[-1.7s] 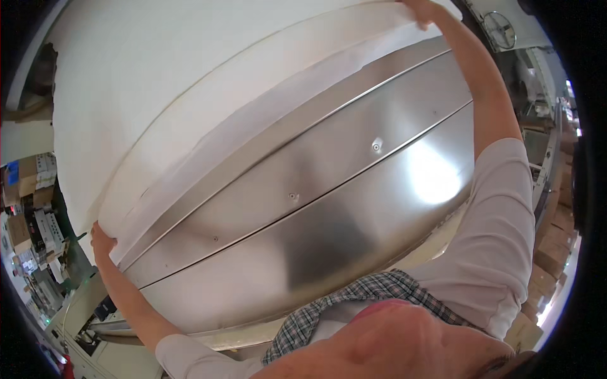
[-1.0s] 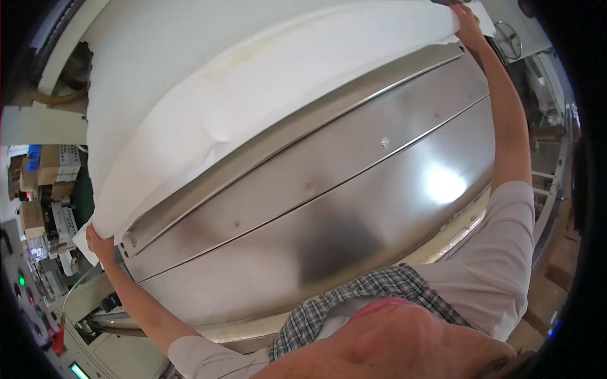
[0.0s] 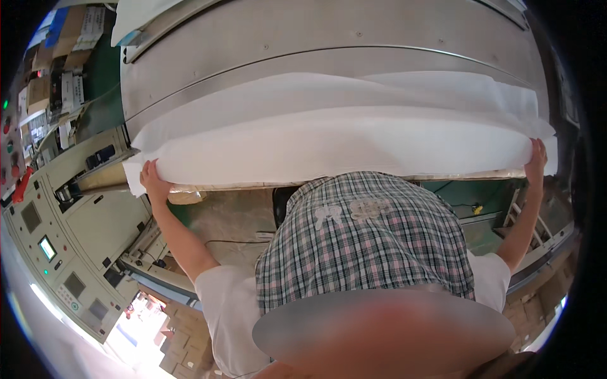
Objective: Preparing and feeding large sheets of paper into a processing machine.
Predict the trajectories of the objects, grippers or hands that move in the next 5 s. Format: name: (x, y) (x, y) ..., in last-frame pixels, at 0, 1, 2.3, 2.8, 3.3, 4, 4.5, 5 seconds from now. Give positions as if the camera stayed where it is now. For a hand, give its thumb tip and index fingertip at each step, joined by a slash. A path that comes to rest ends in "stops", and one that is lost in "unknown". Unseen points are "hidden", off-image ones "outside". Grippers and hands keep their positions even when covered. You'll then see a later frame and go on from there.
long bundle of white paper sheets: (341, 140) (305, 99) (265, 133) (307, 130) (339, 119) (353, 114) (415, 141) (305, 133)
left hand: (166, 176)/(155, 159) (199, 131)/(198, 117) (135, 161)/(132, 158) (156, 141)/(153, 135) (167, 137)/(163, 135) (175, 136)/(169, 134) unknown
right hand: (532, 154)/(533, 137) (515, 84)/(514, 74) (342, 121)/(368, 103) (470, 134)/(476, 122) (504, 136)/(504, 132) (528, 106)/(528, 105) (515, 104)/(517, 102) (480, 109)/(479, 95)

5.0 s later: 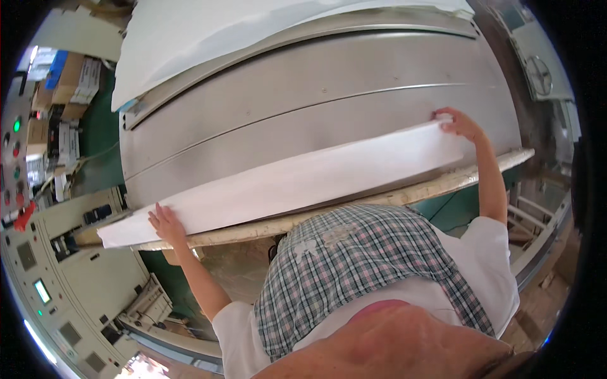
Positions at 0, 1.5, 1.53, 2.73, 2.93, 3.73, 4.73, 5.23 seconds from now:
long bundle of white paper sheets: (289, 185) (58, 221) (58, 221) (58, 221) (58, 221) (58, 221) hidden hidden
long bundle of white paper sheets: (261, 21) (261, 21) (261, 21) (261, 21) (261, 21) (261, 21) (245, 60) (270, 43)
left hand: (166, 209)/(156, 206) (119, 267)/(123, 260) (104, 288)/(110, 284) (126, 110)/(131, 110) (127, 112)/(131, 111) (119, 107)/(120, 106) (120, 106)/(125, 106) (166, 85)/(161, 67)
right hand: (442, 126)/(439, 115) (286, 102)/(290, 93) (304, 99)/(308, 91) (335, 108)/(340, 98) (335, 108)/(341, 98) (341, 108)/(344, 97) (338, 109)/(342, 98) (323, 94)/(326, 87)

